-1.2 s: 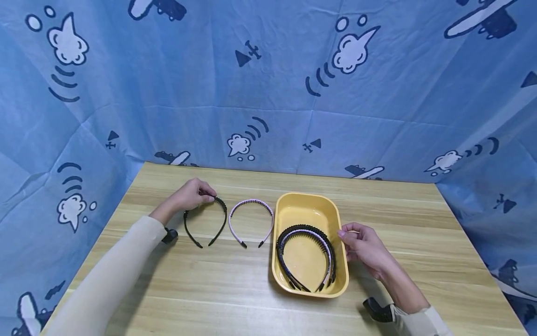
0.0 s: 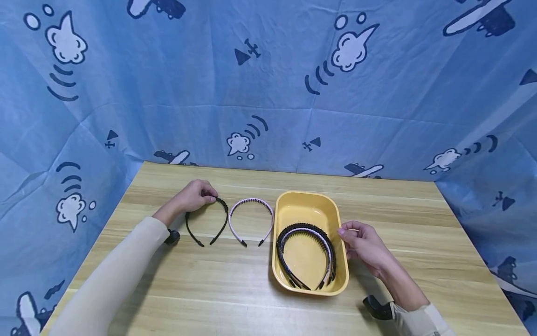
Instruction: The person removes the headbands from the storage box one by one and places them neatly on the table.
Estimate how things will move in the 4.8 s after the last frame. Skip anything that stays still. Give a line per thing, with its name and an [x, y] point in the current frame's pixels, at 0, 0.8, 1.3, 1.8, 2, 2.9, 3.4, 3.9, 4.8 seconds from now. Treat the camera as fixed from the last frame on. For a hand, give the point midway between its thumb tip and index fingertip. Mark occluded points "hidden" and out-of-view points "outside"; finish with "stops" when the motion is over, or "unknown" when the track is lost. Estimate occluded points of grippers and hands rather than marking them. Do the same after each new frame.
left hand: [226, 198] [226, 199] [226, 198] [230, 191] [237, 187] [273, 194] [283, 197] [294, 200] [315, 213]

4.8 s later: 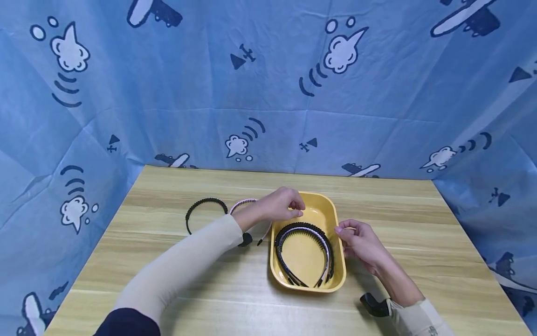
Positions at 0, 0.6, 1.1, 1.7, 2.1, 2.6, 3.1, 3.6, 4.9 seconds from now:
wide black braided headband: [304, 252] [304, 252] [304, 254] [305, 254] [305, 254] [305, 254] [306, 253] [307, 250] [308, 239]
left hand: [312, 212] [319, 220] [320, 225] [320, 229] [321, 231] [323, 231] [324, 231] [325, 226] [330, 215]

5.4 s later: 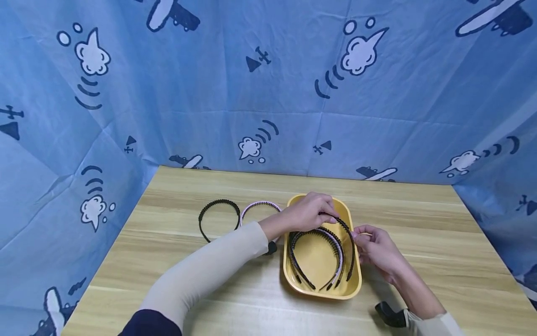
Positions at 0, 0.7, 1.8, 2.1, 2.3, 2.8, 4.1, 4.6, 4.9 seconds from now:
wide black braided headband: [323, 245] [318, 244] [296, 232] [288, 230] [283, 228] [272, 227] [235, 224] [221, 224] [212, 223]
left hand: [347, 220] [346, 218] [324, 209] [315, 207] [310, 206] [300, 203] [261, 199] [246, 200] [237, 199]

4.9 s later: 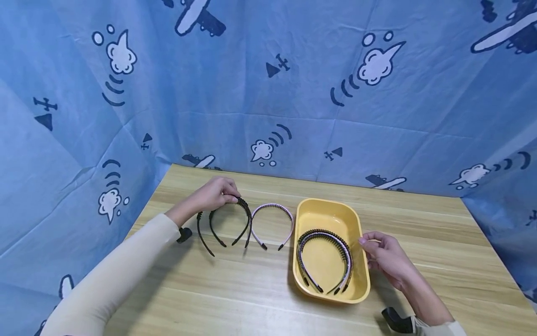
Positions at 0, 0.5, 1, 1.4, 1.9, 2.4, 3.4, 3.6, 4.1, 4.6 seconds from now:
wide black braided headband: [224, 222] [213, 220] [203, 218] [196, 218] [187, 219] [183, 220] [187, 218] stops
left hand: [249, 199] [237, 196] [227, 196] [220, 196] [211, 198] [207, 199] [211, 201] stops

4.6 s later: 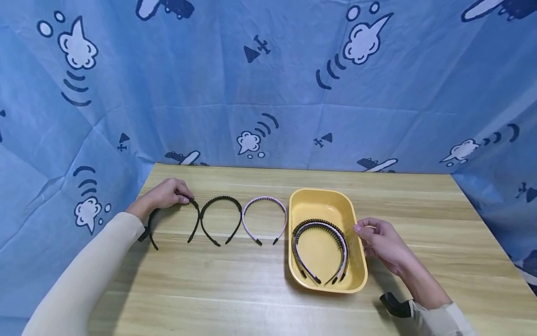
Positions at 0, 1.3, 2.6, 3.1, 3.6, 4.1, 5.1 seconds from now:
left hand: [201, 199] [224, 187] [265, 187] [287, 189] [298, 194] [315, 198] [336, 215]

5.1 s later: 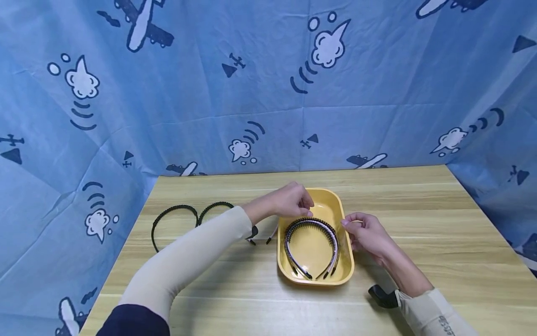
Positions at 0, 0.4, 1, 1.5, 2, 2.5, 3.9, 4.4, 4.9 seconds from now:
thin black wavy wire headband: [310, 248] [310, 248] [311, 249] [311, 250] [311, 249] [310, 248] [307, 238] [307, 231] [299, 228]
left hand: [321, 212] [326, 218] [326, 227] [328, 229] [328, 230] [329, 226] [327, 214] [325, 207] [319, 204]

